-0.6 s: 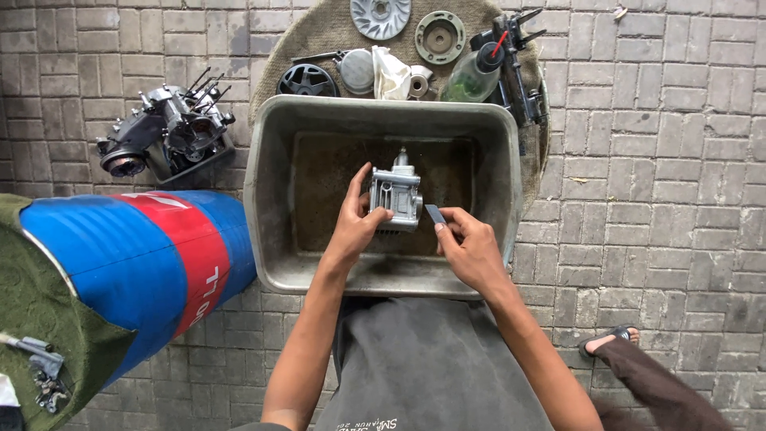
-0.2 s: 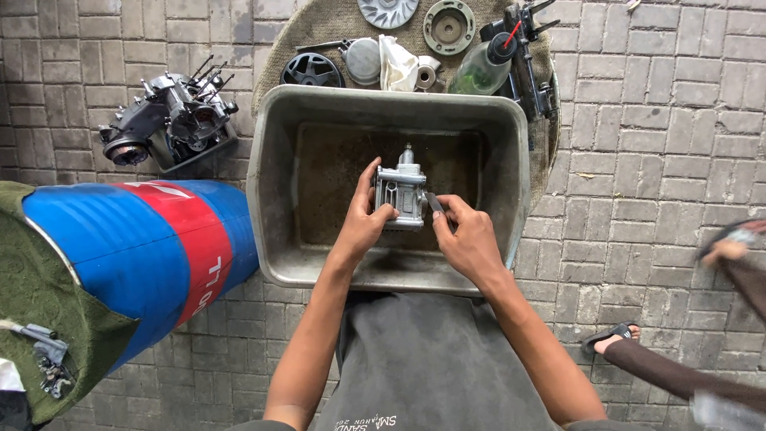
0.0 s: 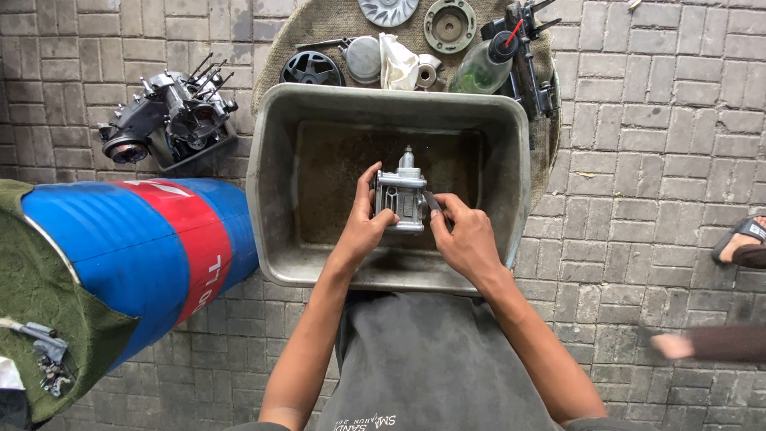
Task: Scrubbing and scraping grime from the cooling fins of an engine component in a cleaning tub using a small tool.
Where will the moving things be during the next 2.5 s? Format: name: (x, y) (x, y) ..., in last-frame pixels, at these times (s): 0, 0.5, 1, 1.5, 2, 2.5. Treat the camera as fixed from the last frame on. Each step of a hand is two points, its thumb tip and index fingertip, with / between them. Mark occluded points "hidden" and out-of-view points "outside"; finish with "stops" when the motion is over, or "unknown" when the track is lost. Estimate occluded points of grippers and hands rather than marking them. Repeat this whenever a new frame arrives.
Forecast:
small flat grey scraping tool: (433, 204) (429, 208) (433, 232) (431, 235) (428, 233) (435, 213)
right hand: (440, 215)/(431, 204) (435, 220)/(430, 210) (440, 242)/(435, 232) (439, 244)/(436, 243) (441, 243)/(438, 244) (444, 228)/(440, 219)

